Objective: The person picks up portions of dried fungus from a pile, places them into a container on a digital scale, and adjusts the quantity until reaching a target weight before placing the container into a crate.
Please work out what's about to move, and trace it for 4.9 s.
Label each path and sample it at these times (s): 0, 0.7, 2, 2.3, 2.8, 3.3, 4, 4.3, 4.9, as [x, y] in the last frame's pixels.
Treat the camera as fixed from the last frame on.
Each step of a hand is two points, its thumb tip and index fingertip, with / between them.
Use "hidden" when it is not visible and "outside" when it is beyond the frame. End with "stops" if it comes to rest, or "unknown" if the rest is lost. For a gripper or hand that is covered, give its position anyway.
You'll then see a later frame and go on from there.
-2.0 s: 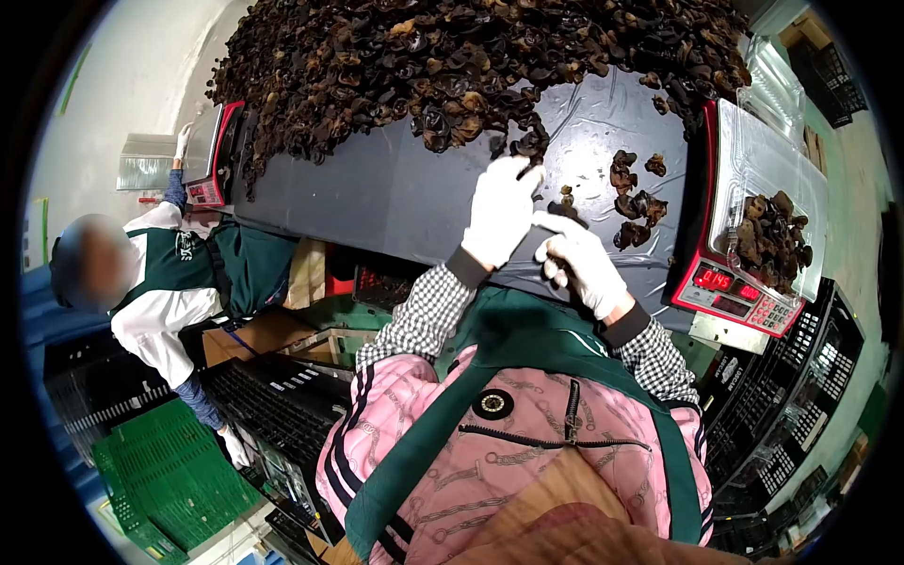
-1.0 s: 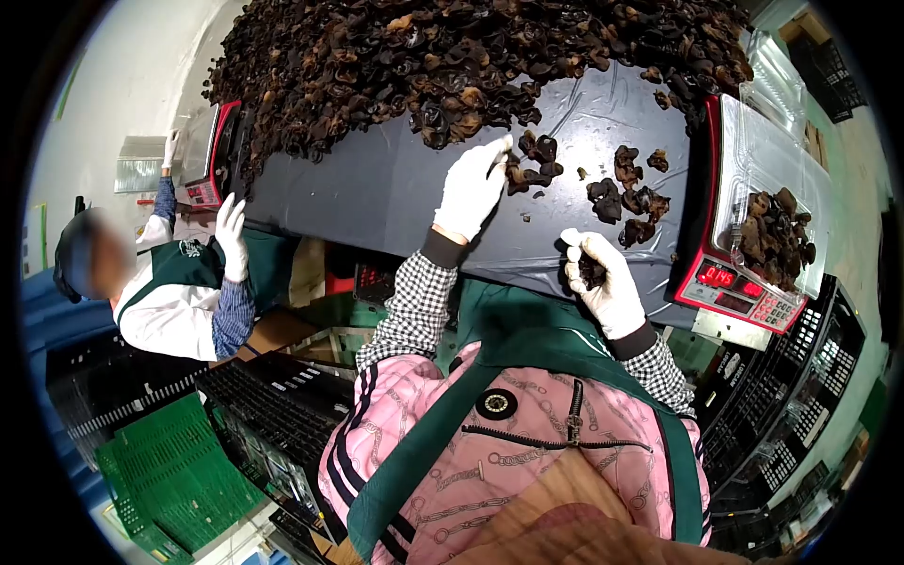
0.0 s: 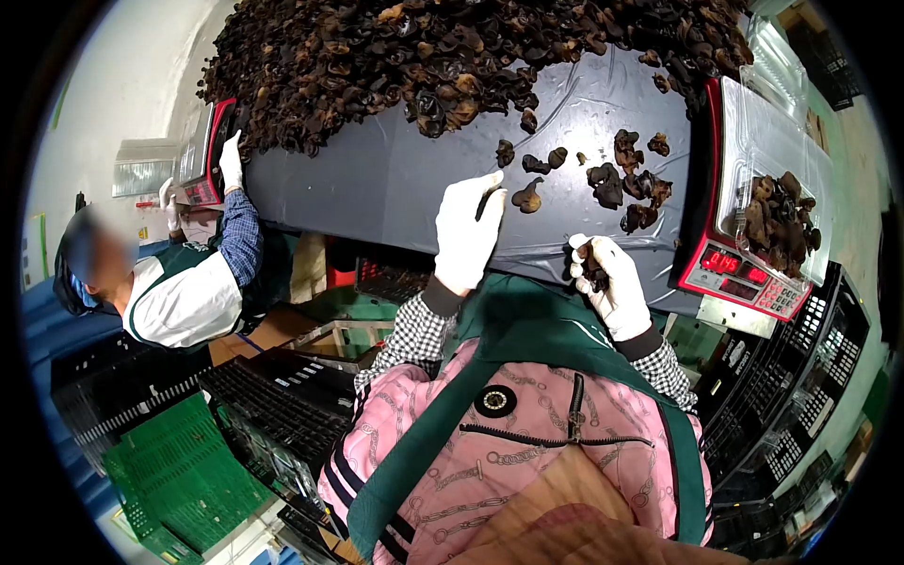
handful of dark dried fungus: [593, 273] [590, 270] [805, 280] [823, 250] hidden hidden hidden hidden hidden
small clump of dark dried fungus: hidden hidden hidden hidden hidden hidden [718, 99] [683, 96] [632, 96]
left hand: [500, 196]/[496, 176] [546, 178]/[556, 150] [632, 114]/[641, 98] [807, 245]/[824, 232] [764, 157]/[779, 143] [776, 205]/[787, 182] [744, 123]/[745, 98] [745, 230]/[772, 209] [650, 107]/[644, 75]
right hand: [599, 239]/[580, 244] [592, 243]/[572, 234] [796, 265]/[808, 241] [833, 252]/[838, 233] [854, 252]/[836, 214] [830, 252]/[816, 220] [816, 280]/[832, 255] [797, 266]/[811, 250] [802, 289]/[815, 276]

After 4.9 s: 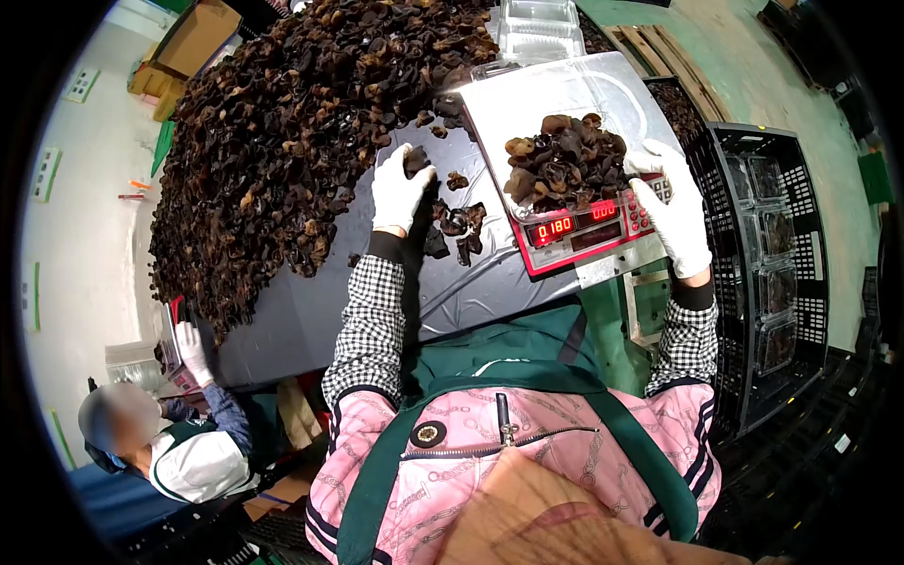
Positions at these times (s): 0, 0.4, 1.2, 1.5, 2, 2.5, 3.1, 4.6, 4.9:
left hand: [425, 162]/[407, 141] [529, 178]/[530, 152] [425, 245]/[438, 227] [370, 385]/[374, 383] [366, 303]/[368, 302] [337, 177]/[332, 172] [446, 152]/[460, 142] [510, 180]/[493, 119] [492, 94]/[460, 54]
right hand: [636, 182]/[639, 160] [622, 180]/[625, 174] [641, 165]/[641, 145] [635, 151]/[634, 135] [665, 154]/[663, 129] [677, 173]/[676, 149] [664, 174]/[660, 151] [656, 169]/[651, 169] [622, 142]/[630, 138]

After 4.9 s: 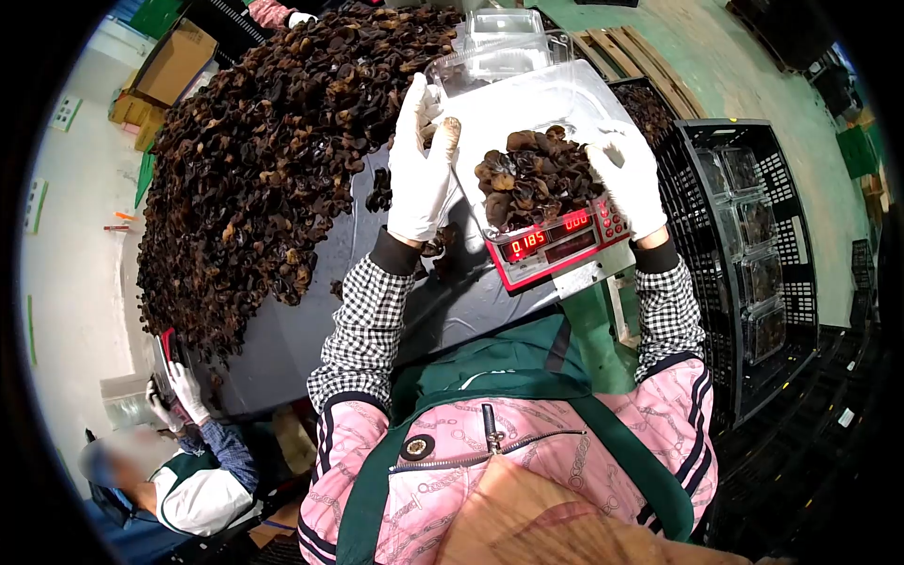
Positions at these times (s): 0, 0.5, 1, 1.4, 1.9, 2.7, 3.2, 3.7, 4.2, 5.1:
clear plastic clamshell container: [538, 169] [532, 168] [532, 168] [532, 168] [532, 168] [532, 169] [536, 184] [564, 173] [758, 286] hidden
left hand: [453, 117]/[421, 79] [544, 195]/[535, 136] [375, 418]/[371, 415] [321, 246]/[315, 234] [435, 153]/[437, 140] [429, 70]/[444, 70] [487, 229]/[458, 179] [517, 225]/[494, 174] [534, 226]/[526, 196] [414, 274]/[419, 256]
right hand: [588, 151]/[596, 145] [555, 171]/[547, 152] [622, 134]/[604, 135] [619, 141]/[604, 132] [644, 158]/[636, 147] [615, 185]/[601, 197] [608, 192]/[598, 196] [637, 198]/[624, 193] [782, 295]/[773, 296] [507, 65]/[507, 50]

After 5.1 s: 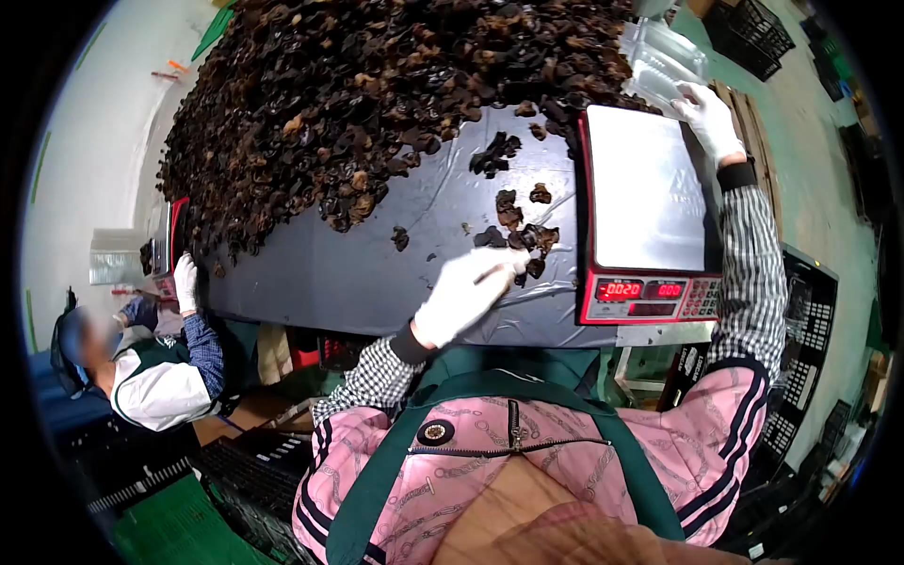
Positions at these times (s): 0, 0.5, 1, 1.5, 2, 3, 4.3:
clear plastic clamshell container: [664, 68] [665, 66] [683, 118] [677, 195] stops
small clump of dark dried fungus: [494, 154] [495, 145] [491, 187] [455, 185] [479, 210] hidden hidden
bunch of dried fungus scraps: [517, 236] [517, 236] [517, 236] [517, 236] [515, 237] [446, 238] hidden
left hand: [508, 275]/[521, 258] [499, 159]/[493, 121] [472, 184]/[498, 161] [455, 195]/[454, 161] [392, 235]/[381, 211] [412, 252]/[409, 238] [448, 193]/[442, 162]
right hand: [676, 101]/[680, 86] [667, 96]/[661, 89] [711, 139]/[705, 121] [656, 297]/[665, 276] [518, 262]/[556, 224] [437, 245]/[426, 229] [455, 145]/[449, 129]

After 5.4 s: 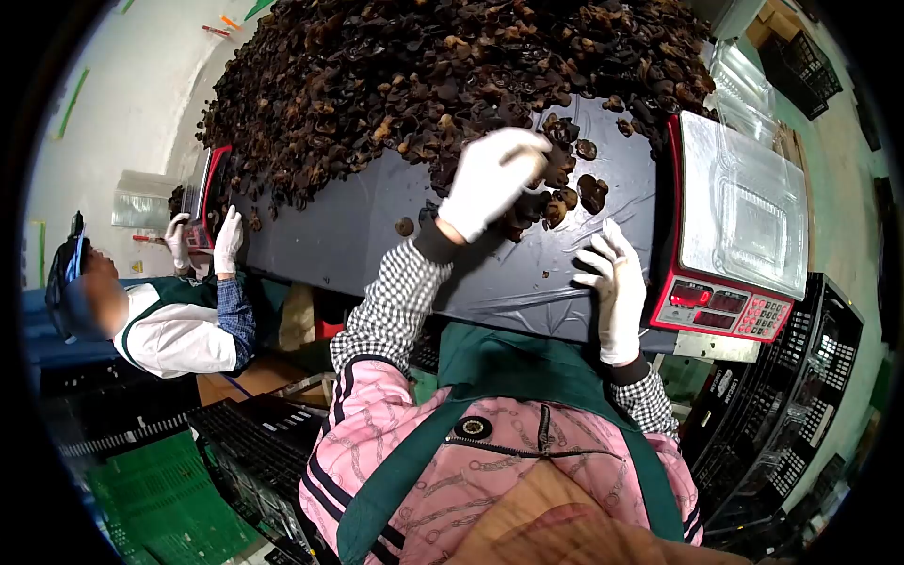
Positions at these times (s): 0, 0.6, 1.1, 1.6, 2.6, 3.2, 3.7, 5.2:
few dried fungus pieces: hidden [611, 298] [618, 303] [796, 236] [757, 235] stops
handful of dark dried fungus: hidden hidden hidden hidden [590, 305] [569, 263] [555, 214] [560, 171]
left hand: [537, 161]/[542, 149] [593, 193]/[599, 179] [614, 279]/[628, 269] [549, 283]/[556, 268] [451, 237]/[453, 201] [462, 255]/[466, 222] [521, 209]/[513, 162] [517, 208]/[516, 196]
right hand: [622, 254]/[610, 226] [629, 275]/[606, 230] [649, 272]/[619, 251] [782, 219]/[792, 204] [587, 282]/[573, 266] [571, 251]/[563, 243] [558, 222]/[564, 187] [562, 177]/[561, 149]

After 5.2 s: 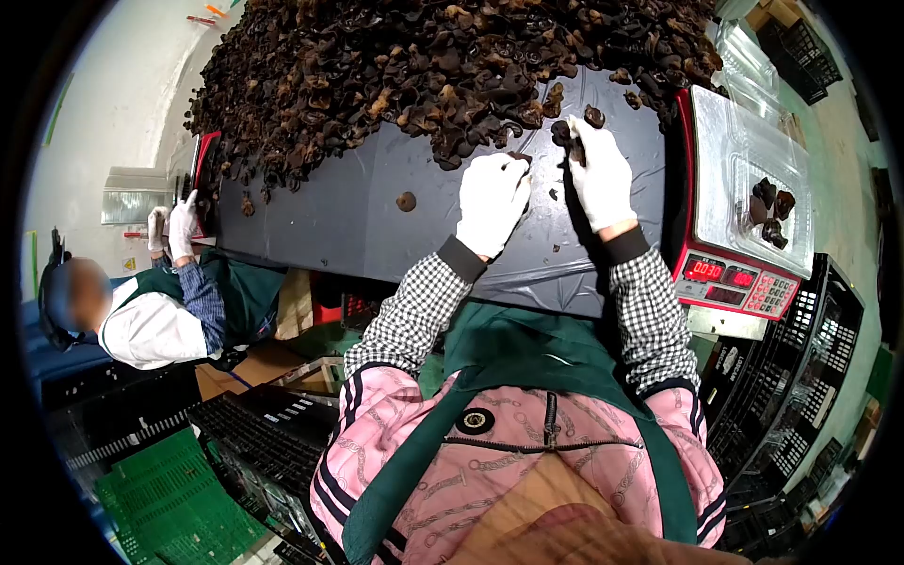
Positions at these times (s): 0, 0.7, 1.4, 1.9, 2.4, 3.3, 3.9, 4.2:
handful of dark dried fungus: [571, 141] [778, 191] [776, 199] stops
handful of dark dried fungus: hidden hidden hidden hidden [619, 234] [595, 231] [616, 235] [621, 245]
left hand: [526, 180]/[525, 166] [566, 137]/[560, 122] [796, 222]/[797, 199] [605, 156]/[614, 148] [541, 146]/[558, 124] [582, 215]/[592, 202] [549, 127]/[548, 103] [570, 166]/[575, 143]
right hand: [572, 147]/[572, 118] [755, 187]/[773, 156] [810, 200]/[810, 179] [658, 209]/[622, 197] [625, 216]/[603, 205] [608, 211]/[590, 192] [643, 229]/[625, 212] [637, 222]/[630, 225]

